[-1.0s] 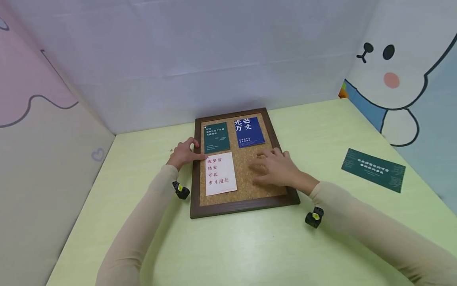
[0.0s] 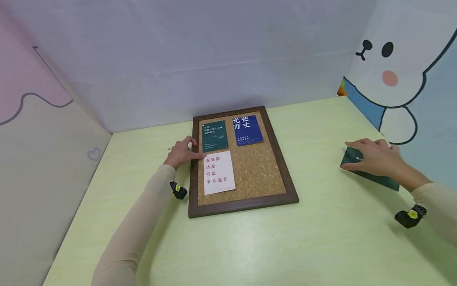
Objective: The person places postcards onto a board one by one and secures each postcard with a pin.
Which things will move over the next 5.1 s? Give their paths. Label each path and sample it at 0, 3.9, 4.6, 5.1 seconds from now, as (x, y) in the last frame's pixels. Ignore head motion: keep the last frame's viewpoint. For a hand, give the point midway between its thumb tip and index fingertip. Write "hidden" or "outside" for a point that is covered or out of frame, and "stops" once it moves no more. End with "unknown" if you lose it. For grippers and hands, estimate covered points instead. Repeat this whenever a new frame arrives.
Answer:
dark green postcard with centered white text: (370, 169) (360, 151) (332, 148) (313, 145)
right hand: (343, 155) (395, 156) (358, 157) (334, 156)

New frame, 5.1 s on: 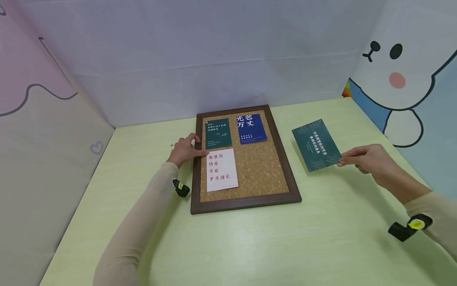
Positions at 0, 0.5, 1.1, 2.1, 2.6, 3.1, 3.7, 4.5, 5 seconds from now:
dark green postcard with centered white text: (317, 145) (293, 149) (270, 161) (260, 166) stops
left hand: (202, 148) (202, 148) (202, 147) (202, 147) (202, 147) (202, 147) (177, 133) (169, 144) (172, 151)
right hand: (338, 157) (313, 161) (289, 171) (276, 177) (274, 168) stops

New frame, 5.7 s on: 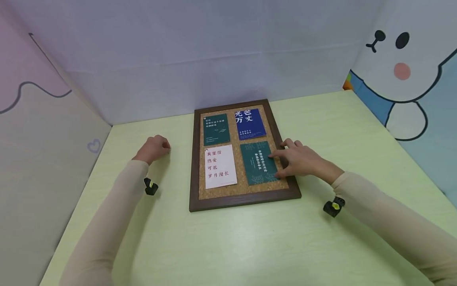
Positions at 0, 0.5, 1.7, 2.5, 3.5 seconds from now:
left hand: (167, 150) (168, 153) (171, 143) (176, 136) unknown

